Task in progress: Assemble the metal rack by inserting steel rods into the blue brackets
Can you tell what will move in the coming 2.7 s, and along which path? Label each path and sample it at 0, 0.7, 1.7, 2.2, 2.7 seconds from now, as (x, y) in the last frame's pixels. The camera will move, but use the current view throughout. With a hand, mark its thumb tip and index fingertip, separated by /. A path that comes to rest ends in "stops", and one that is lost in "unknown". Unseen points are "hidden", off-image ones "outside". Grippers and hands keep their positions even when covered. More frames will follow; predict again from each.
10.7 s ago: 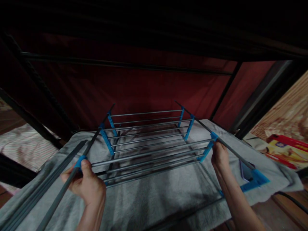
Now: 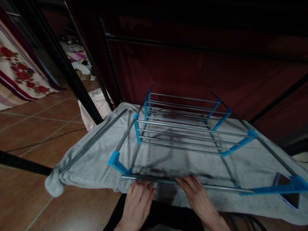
left hand: (150, 189)/(154, 185) (125, 177)/(129, 172) (126, 174)/(128, 170) unknown
right hand: (185, 187)/(175, 180) (188, 188)/(175, 180) (132, 179)/(130, 174) (133, 180)/(128, 175) (129, 179)/(128, 174)

